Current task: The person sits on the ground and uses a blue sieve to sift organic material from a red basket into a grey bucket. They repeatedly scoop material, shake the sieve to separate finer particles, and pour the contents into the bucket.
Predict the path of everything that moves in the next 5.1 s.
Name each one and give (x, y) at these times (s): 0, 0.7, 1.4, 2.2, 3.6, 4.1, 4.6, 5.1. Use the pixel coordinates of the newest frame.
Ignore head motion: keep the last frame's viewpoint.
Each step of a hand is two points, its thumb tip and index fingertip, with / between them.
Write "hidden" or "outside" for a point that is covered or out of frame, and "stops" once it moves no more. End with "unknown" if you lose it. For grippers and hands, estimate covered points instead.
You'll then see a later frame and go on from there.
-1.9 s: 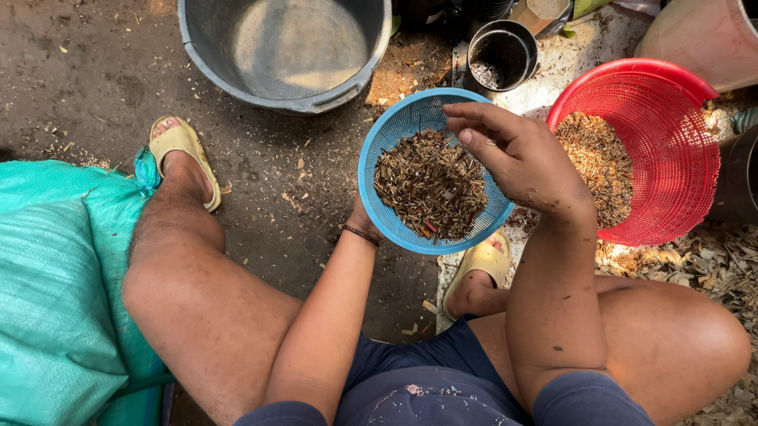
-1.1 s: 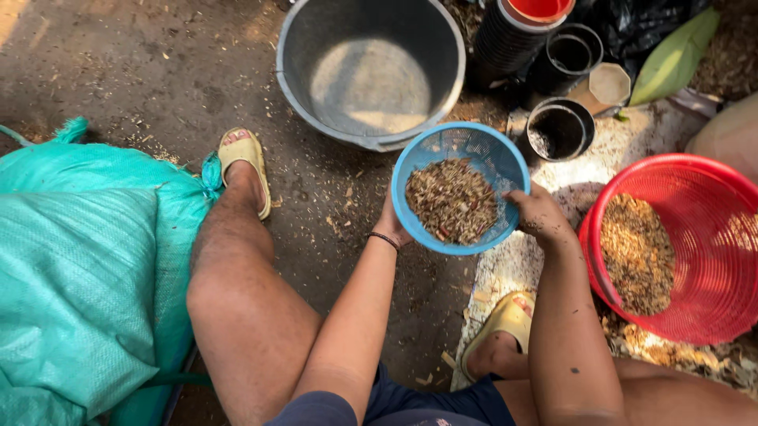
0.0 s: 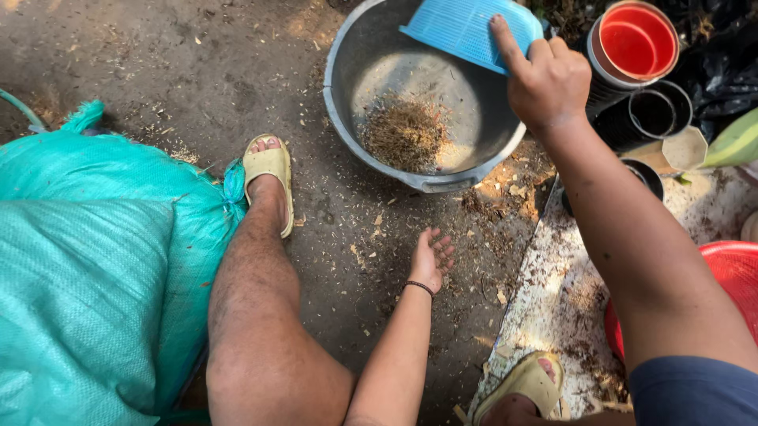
blue plastic sieve: (470, 32) (548, 225) (536, 255) (489, 270) (514, 263) (531, 264) (518, 259) (525, 258)
left hand: (427, 231)/(439, 232) (439, 236)/(459, 235) (447, 246)/(474, 242) (455, 262)/(451, 243) (469, 255)/(461, 231) (463, 254)/(462, 233) (448, 263)/(475, 258) (444, 254)/(472, 251)
right hand: (531, 50)/(508, 12) (609, 243)/(616, 218) (583, 288)/(596, 256) (399, 149)/(382, 112) (536, 258)/(525, 239) (565, 295)/(559, 284) (544, 293)/(544, 281) (553, 298)/(551, 285)

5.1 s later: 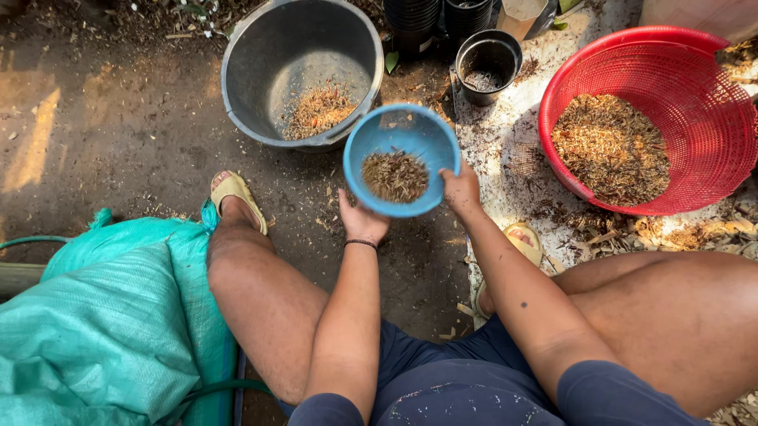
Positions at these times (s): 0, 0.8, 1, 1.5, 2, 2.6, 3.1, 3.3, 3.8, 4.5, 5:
blue plastic sieve: (402, 160) (384, 164) (391, 151) (389, 158) (379, 156) (256, 37) (295, 40) (285, 34) (396, 105) (452, 137) (461, 138)
left hand: (338, 191)/(369, 179) (307, 185)/(343, 162) (307, 185)/(350, 167) (305, 184)/(351, 163) (316, 171)/(351, 154) (276, 68)/(232, 29) (303, 87)/(301, 33) (296, 79)/(281, 25) (359, 111)/(349, 99) (415, 135)/(421, 136) (425, 134)/(430, 137)
right hand: (438, 173)/(437, 167) (434, 161)/(435, 152) (438, 161)/(441, 149) (436, 161)/(440, 146) (429, 161)/(436, 145) (434, 148)/(443, 143) (430, 176)/(431, 184) (419, 208)/(409, 190) (599, 138)/(603, 101) (583, 176)/(604, 135) (579, 174)/(598, 143)

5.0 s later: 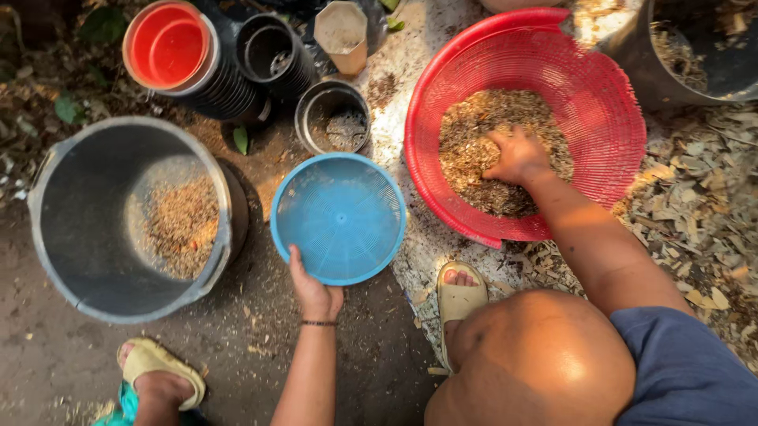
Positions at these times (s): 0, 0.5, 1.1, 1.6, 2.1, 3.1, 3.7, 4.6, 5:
blue plastic sieve: (338, 219) (362, 206) (382, 190) (331, 221) (331, 221) (364, 215) (379, 223) (352, 232) (338, 242)
left hand: (290, 248)/(305, 231) (311, 235)/(328, 218) (321, 220)/(344, 195) (277, 259)/(296, 231) (278, 259)/(297, 234) (306, 239)/(326, 221) (314, 240)/(340, 220) (289, 261)/(312, 236) (272, 274)/(301, 247)
right hand: (484, 179)/(489, 135) (515, 127)/(510, 101) (347, 211)/(338, 166) (464, 137)/(469, 115) (472, 192)/(469, 158) (508, 147)/(514, 109) (352, 228)/(343, 190) (443, 194)/(437, 181) (363, 282)/(360, 280)

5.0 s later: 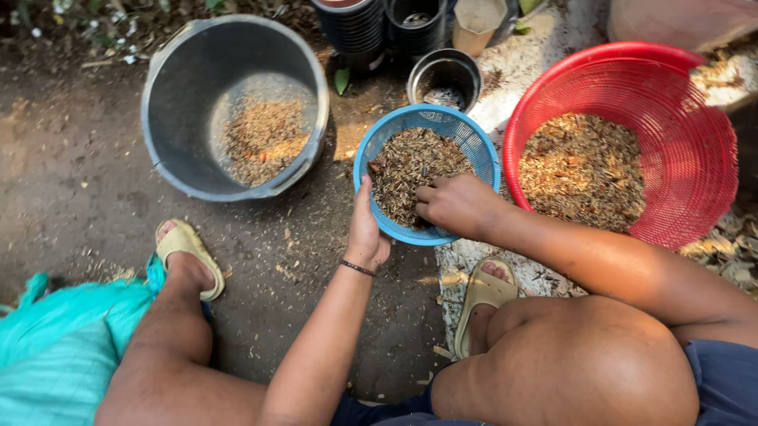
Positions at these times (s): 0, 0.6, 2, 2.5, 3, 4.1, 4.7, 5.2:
blue plastic sieve: (426, 174) (357, 209) (329, 211) (350, 206) (351, 208) (350, 176) stops
left hand: (363, 177)/(389, 168) (288, 220)/(316, 204) (265, 236)/(275, 222) (269, 221)/(306, 213) (258, 221)/(307, 209) (254, 217)/(309, 202) (252, 218)/(305, 204) (247, 218)/(306, 200)
right hand: (437, 214)/(434, 213) (380, 245)/(382, 235) (371, 195)/(375, 185) (398, 203)/(398, 199) (401, 198)/(398, 187) (399, 182)/(397, 174) (395, 187)/(395, 170) (394, 183)/(391, 176)

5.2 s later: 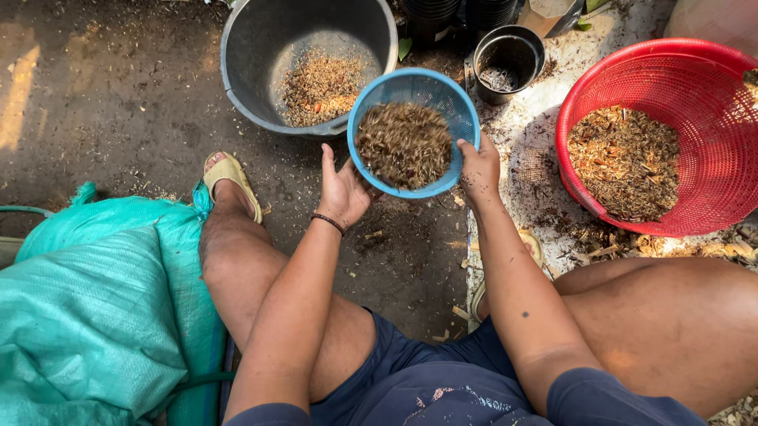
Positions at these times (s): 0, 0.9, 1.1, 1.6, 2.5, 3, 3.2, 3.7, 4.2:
blue plastic sieve: (413, 134) (414, 133) (413, 132) (411, 141) (410, 141) (400, 152) (401, 152) (397, 149) (402, 135)

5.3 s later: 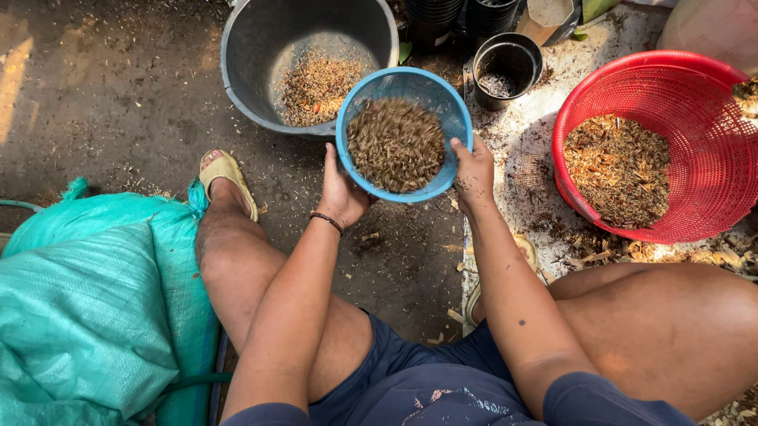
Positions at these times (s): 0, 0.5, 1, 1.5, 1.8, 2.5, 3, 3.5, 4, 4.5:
blue plastic sieve: (404, 135) (404, 144) (400, 155) (393, 154) (397, 139) (396, 145) (392, 153) (397, 149) (401, 135) (397, 148)
left hand: (325, 145)/(368, 146) (327, 144)/(364, 145) (330, 146)/(367, 145) (329, 150)/(363, 149) (320, 147)/(360, 143) (316, 147)/(330, 149) (317, 150)/(337, 147) (325, 147)/(345, 145) (326, 146)/(354, 142) (330, 144)/(357, 140)

